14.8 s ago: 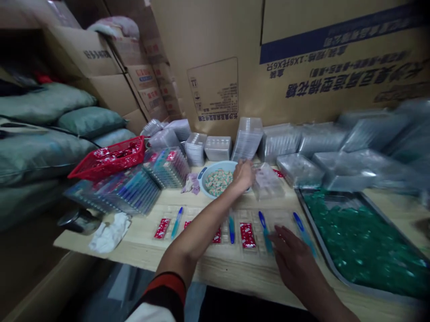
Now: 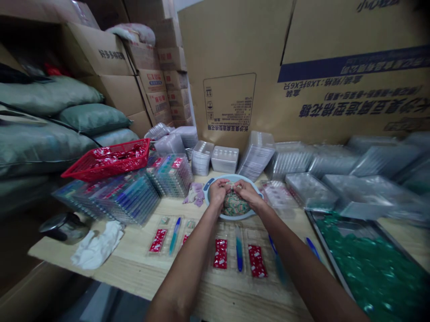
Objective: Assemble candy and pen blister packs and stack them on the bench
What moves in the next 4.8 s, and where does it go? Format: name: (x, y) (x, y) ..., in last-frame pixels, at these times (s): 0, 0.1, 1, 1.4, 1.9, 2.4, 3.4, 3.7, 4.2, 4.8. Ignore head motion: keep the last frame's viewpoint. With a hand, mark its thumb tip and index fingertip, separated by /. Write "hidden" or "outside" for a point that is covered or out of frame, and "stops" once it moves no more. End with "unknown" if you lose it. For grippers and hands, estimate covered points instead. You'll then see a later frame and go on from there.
pinch of small pale candies: (231, 186) (231, 186) (231, 186) (233, 186) (236, 189) (207, 213) (220, 225) (222, 227) (218, 227) (218, 227)
left hand: (231, 185)/(229, 181) (230, 184)/(229, 181) (231, 186)/(231, 183) (232, 186)/(232, 182) (237, 188)/(235, 184) (209, 214)/(210, 209) (215, 227)/(222, 225) (220, 231)/(222, 237) (227, 193)/(230, 184) (230, 185)/(231, 183)

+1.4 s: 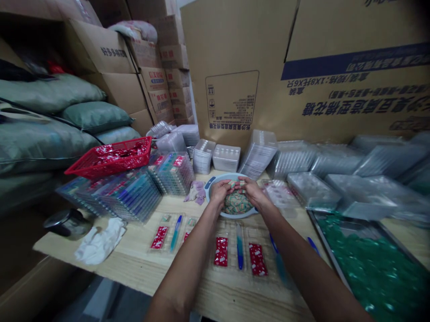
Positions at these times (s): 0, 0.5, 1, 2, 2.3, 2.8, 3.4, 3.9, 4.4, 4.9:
pinch of small pale candies: (234, 184) (237, 187) (208, 211) (221, 223) (223, 225) (219, 225) stops
left hand: (233, 185)/(233, 181) (238, 187)/(236, 183) (210, 212)/(211, 207) (216, 225)/(223, 223) (221, 229)/(223, 235) (228, 191)/(231, 182) (232, 184)/(233, 181) (236, 186)/(235, 184) (232, 183)/(230, 178) (233, 181)/(230, 181)
right hand: (238, 186)/(235, 179) (235, 191)/(231, 178) (238, 191)/(234, 182) (240, 192)/(233, 187) (234, 200)/(228, 189) (237, 190)/(235, 190) (239, 192)/(234, 185) (238, 190)/(233, 181) (236, 188)/(232, 180) (235, 186)/(235, 186)

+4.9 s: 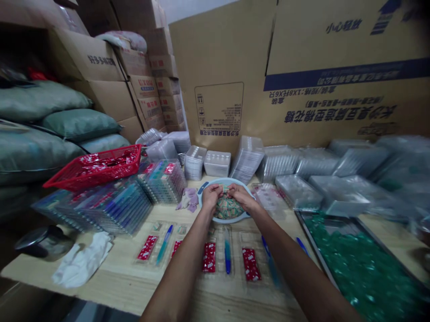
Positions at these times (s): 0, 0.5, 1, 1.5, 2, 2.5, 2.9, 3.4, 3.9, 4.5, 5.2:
pinch of small pale candies: hidden hidden hidden (227, 192) (228, 193) (216, 194) (215, 194) (221, 192) (215, 192) (222, 193) (225, 191)

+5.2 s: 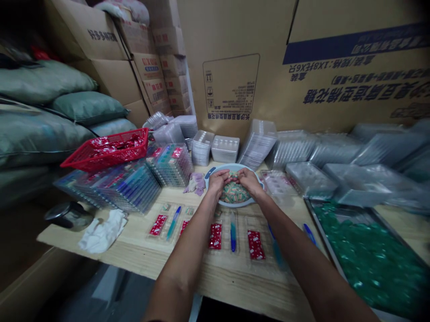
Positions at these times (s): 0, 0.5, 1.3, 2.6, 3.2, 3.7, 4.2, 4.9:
pinch of small pale candies: (232, 176) (234, 178) (231, 175) (253, 220) stops
left hand: (231, 174)/(229, 170) (237, 178)/(234, 173) (234, 175)/(231, 172) (249, 225)/(256, 227) (236, 198)/(246, 196) (232, 175)/(232, 173) (228, 175)/(228, 171) (233, 174)/(230, 169)
right hand: (237, 176)/(236, 174) (235, 177)/(236, 177) (238, 180)/(231, 179) (243, 187)/(238, 184) unknown

